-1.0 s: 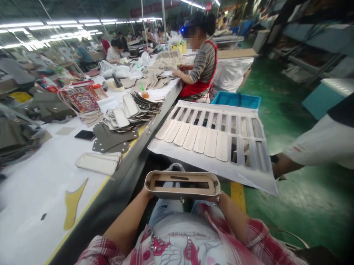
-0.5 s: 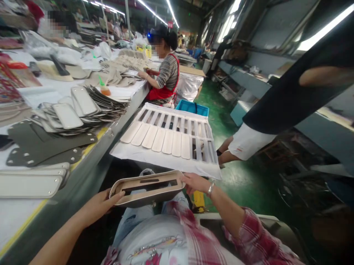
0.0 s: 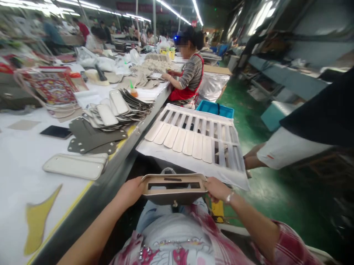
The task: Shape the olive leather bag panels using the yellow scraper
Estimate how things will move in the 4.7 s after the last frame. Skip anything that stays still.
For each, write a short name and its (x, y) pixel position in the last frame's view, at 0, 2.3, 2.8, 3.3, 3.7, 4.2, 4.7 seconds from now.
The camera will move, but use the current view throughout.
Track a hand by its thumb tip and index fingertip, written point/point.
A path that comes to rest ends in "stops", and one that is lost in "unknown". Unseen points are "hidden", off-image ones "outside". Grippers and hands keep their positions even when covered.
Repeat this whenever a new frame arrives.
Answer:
cream-bottomed lining insert: (207, 149) (207, 149) (207, 149) (206, 146) (209, 142) (207, 139) (226, 127)
left hand: (144, 183)/(147, 184) (163, 167)/(169, 159) (164, 163)/(172, 157) (166, 156)/(173, 155) (165, 154)/(172, 152) (167, 152)/(173, 151) (169, 151)/(174, 149)

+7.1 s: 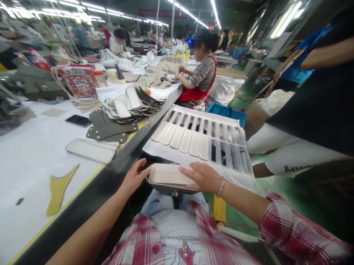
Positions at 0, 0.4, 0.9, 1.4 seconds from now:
olive leather bag body: (173, 188) (168, 189) (172, 179) (172, 183)
left hand: (148, 168)/(145, 159) (150, 170)/(149, 158) (180, 199)/(185, 179) (184, 197)/(195, 180)
right hand: (188, 187)/(180, 168) (183, 190)/(174, 170) (187, 179)/(183, 160) (207, 185)/(200, 178)

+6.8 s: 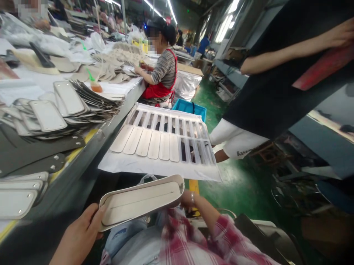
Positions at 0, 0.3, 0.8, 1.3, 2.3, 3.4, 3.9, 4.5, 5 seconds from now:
left hand: (105, 209)/(104, 214) (103, 209)/(101, 218) (104, 207)/(99, 217) (107, 204)/(100, 216) (106, 199)/(100, 213) (105, 207)/(102, 220) (108, 205)/(102, 220) (102, 200)/(99, 218) (106, 204)/(98, 221)

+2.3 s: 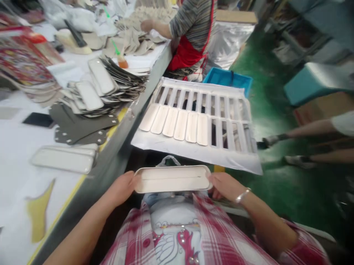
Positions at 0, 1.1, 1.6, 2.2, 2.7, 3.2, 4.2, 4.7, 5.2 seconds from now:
olive leather bag body: (173, 190) (174, 192) (172, 193) (175, 192) (175, 192) (175, 193) (171, 192) (166, 188) (167, 187)
left hand: (138, 175)/(135, 185) (138, 181)/(137, 190) (140, 180)/(137, 190) (135, 175)/(134, 189) (139, 179)/(134, 191) (136, 177)/(133, 190) (141, 178)/(132, 188) (185, 196)/(184, 187) (194, 201)/(198, 183)

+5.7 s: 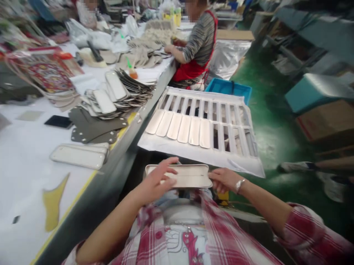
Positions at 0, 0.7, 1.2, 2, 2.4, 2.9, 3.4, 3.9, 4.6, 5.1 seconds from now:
olive leather bag body: (178, 185) (173, 180) (179, 184) (178, 189) (176, 188) (173, 188) (175, 185) (176, 169) stops
cream-bottomed lining insert: (180, 176) (173, 170) (180, 178) (186, 182) (176, 180) (173, 179) (174, 178) (179, 178) (170, 181) (170, 178)
left hand: (171, 179)/(173, 163) (148, 173)/(142, 176) (191, 167)/(194, 167) (185, 174)/(194, 168) (166, 172)/(177, 169) (153, 173)/(166, 169) (144, 176)/(152, 168) (149, 174)/(156, 167) (198, 189)/(194, 191) (197, 185)/(194, 187)
right hand: (203, 173)/(210, 180) (201, 170)/(210, 176) (204, 166)/(201, 164) (197, 170)/(198, 168) (189, 168)/(183, 169) (169, 168)/(163, 169) (153, 169)/(149, 170) (188, 168)/(181, 166) (205, 183)/(206, 199) (205, 184)/(201, 195)

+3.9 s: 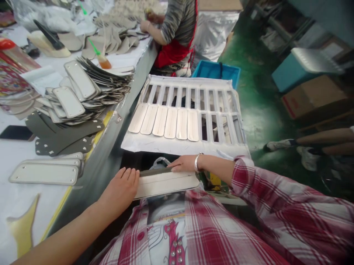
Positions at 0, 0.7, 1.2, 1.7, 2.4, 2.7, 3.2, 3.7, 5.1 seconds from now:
olive leather bag body: (160, 174) (159, 177) (160, 175) (156, 174) (157, 169) (153, 170) (149, 171) (143, 174) (160, 217)
cream-bottomed lining insert: (165, 184) (154, 189) (155, 186) (152, 186) (160, 180) (152, 181) (150, 181) (143, 184) (161, 205)
yellow scraper: (23, 227) (23, 227) (23, 227) (23, 227) (23, 227) (23, 227) (23, 227) (23, 227) (100, 226)
left hand: (131, 185)/(140, 174) (185, 194)/(181, 197) (184, 190)/(182, 192) (175, 187)/(175, 185) (161, 187)/(160, 188) (135, 192)/(135, 194) (131, 192)/(131, 193) (120, 196)/(120, 198) (133, 257)/(144, 237)
right hand: (174, 171)/(168, 169) (193, 185)/(194, 203) (193, 188)/(190, 198) (188, 185)/(184, 195) (168, 186)/(164, 196) (159, 186)/(154, 198) (143, 188)/(139, 202) unknown

